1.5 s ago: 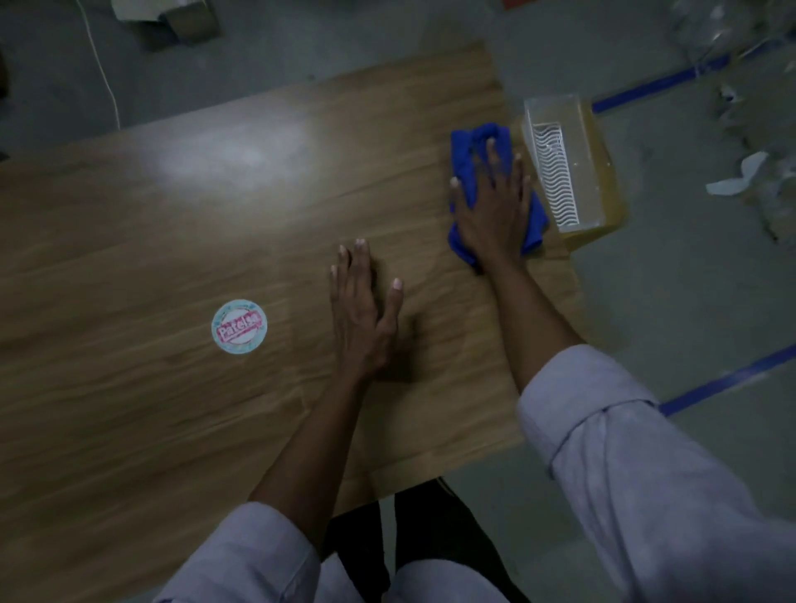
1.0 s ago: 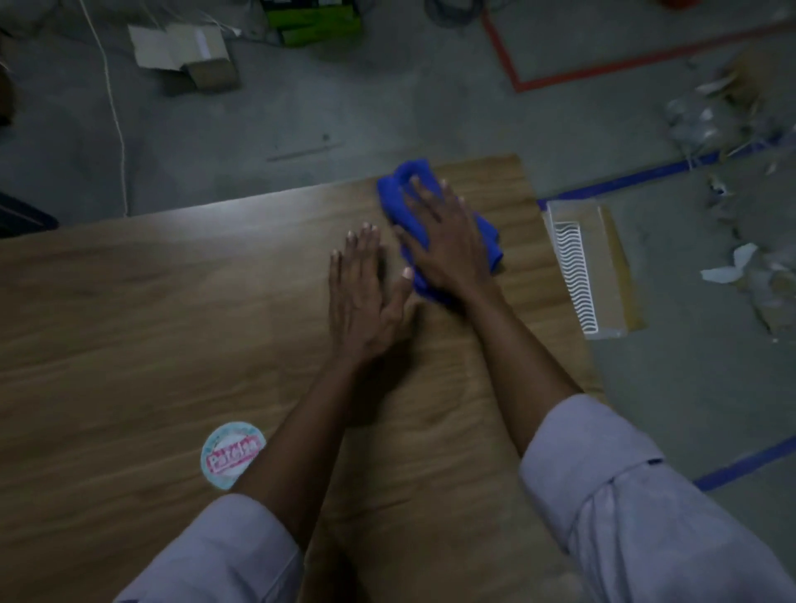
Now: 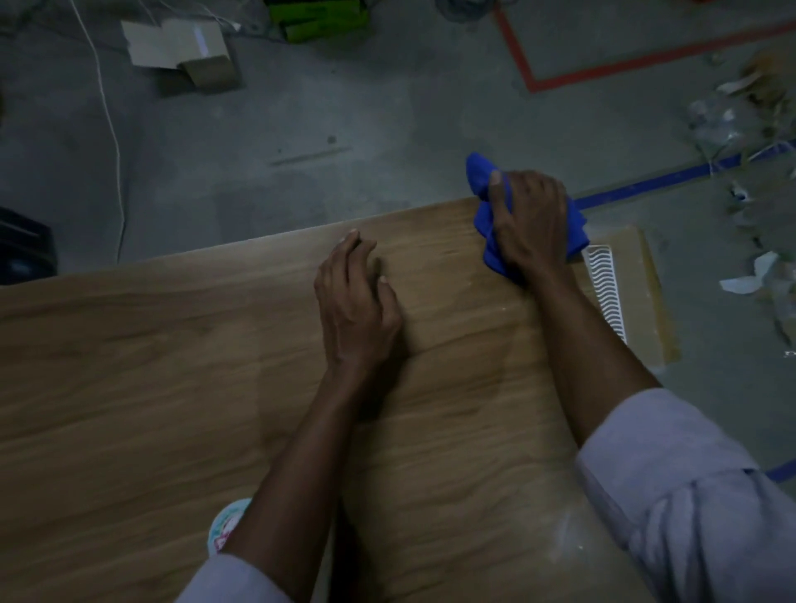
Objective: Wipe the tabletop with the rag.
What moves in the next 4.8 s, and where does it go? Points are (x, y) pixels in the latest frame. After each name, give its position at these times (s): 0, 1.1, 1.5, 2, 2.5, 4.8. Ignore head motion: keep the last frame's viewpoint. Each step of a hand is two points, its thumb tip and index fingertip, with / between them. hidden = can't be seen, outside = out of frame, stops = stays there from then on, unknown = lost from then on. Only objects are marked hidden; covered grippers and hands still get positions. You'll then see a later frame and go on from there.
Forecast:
blue cloth rag: (522, 221) (360, 243) (240, 264) (115, 292) outside outside
left hand: (381, 281)/(368, 246) (222, 349)/(183, 285) (174, 350)/(148, 286) outside outside outside
right hand: (495, 178)/(503, 189) (311, 220)/(332, 216) (175, 244)/(203, 234) (42, 273)/(84, 262) outside outside

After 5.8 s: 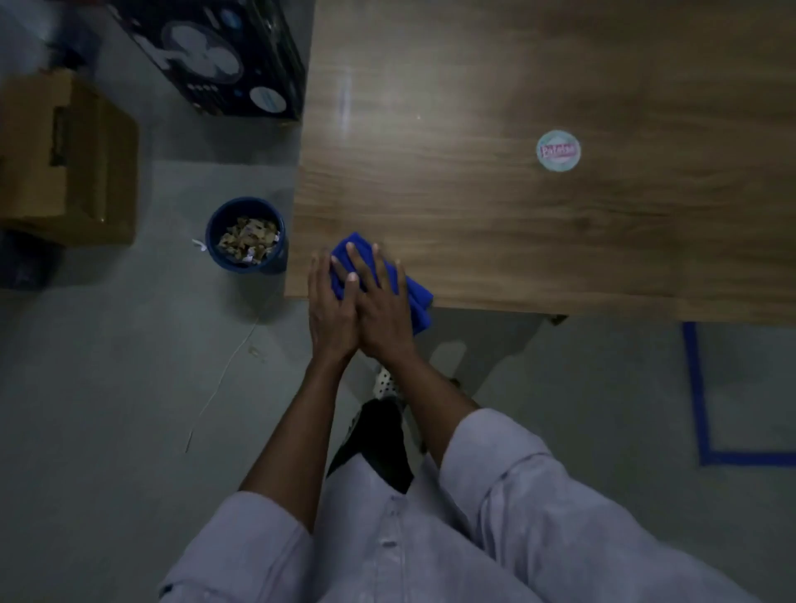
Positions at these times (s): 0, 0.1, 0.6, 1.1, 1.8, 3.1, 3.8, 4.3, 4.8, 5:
blue cloth rag: (379, 285) (386, 282) (493, 283) (508, 286) (709, 306) outside outside outside outside outside
left hand: (352, 273)/(327, 253) (375, 288)/(338, 254) (422, 324)/(397, 273) (493, 296)/(483, 251) (631, 292)/(619, 247) outside/(794, 242) outside/(786, 257) outside (790, 77)/(783, 57) (792, 71)/(790, 52)
right hand: (341, 299)/(343, 255) (347, 298)/(352, 255) (471, 292)/(486, 258) (474, 293)/(494, 255) (690, 281)/(717, 267) (779, 294)/(793, 262) outside outside outside outside

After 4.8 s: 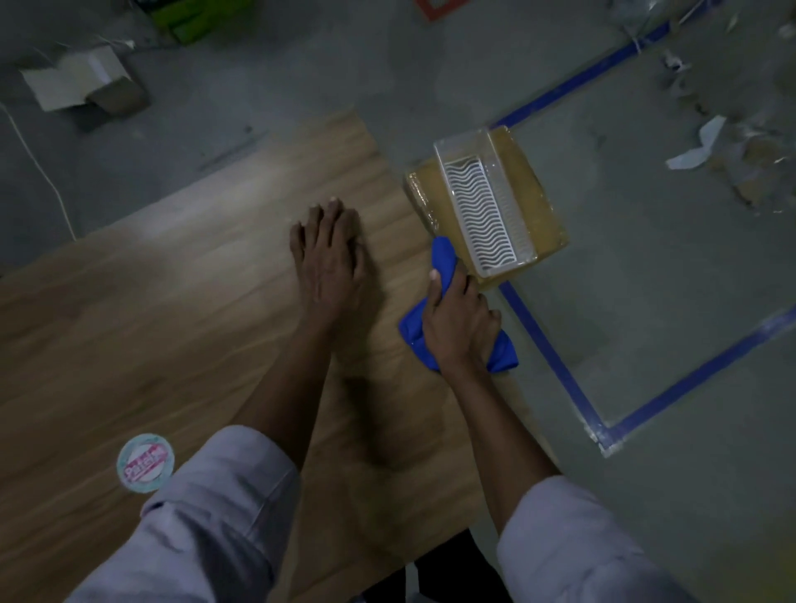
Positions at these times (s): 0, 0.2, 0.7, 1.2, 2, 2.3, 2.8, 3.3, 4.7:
blue cloth rag: (453, 317) (426, 270) (355, 128) (265, 178) (423, 209) (392, 328) (395, 528) outside (566, 554)
left hand: (355, 242)/(344, 213) (350, 238)/(343, 211) (325, 224)/(312, 204) (226, 223)/(213, 224) (306, 213)/(308, 222) (345, 262)/(400, 276) (233, 483)/(318, 392) (326, 576)/(345, 464) (607, 535)/(580, 464)
right hand: (436, 275)/(462, 267) (406, 229)/(436, 218) (339, 80)/(356, 55) (231, 194)/(219, 161) (453, 156)/(424, 162) (429, 235)/(371, 243) outside/(489, 403) outside outside/(524, 552)

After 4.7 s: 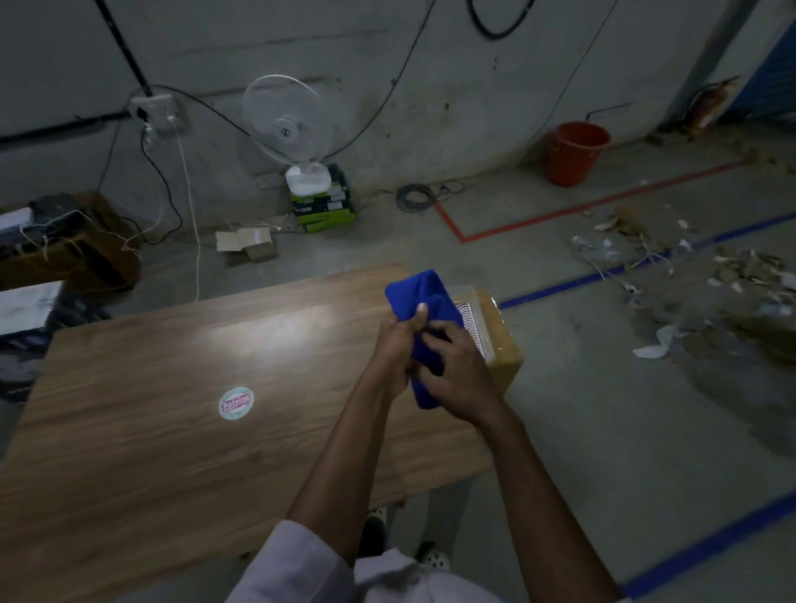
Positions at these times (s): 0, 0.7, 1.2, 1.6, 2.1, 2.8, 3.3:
blue cloth rag: (425, 331) (455, 374) (446, 358) (449, 349) (470, 306) (480, 313) (470, 317)
left hand: (429, 306)/(435, 314) (436, 309)/(427, 312) (468, 314)/(459, 308) (420, 293)/(429, 312) (456, 268)/(442, 274) (467, 288)/(463, 282) (474, 332)/(470, 305)
right hand: (413, 361)/(415, 332) (470, 346)/(464, 342) (448, 335)/(459, 308) (447, 368)/(452, 344) (482, 316)/(492, 314) (486, 330)/(496, 328) (472, 341)/(483, 324)

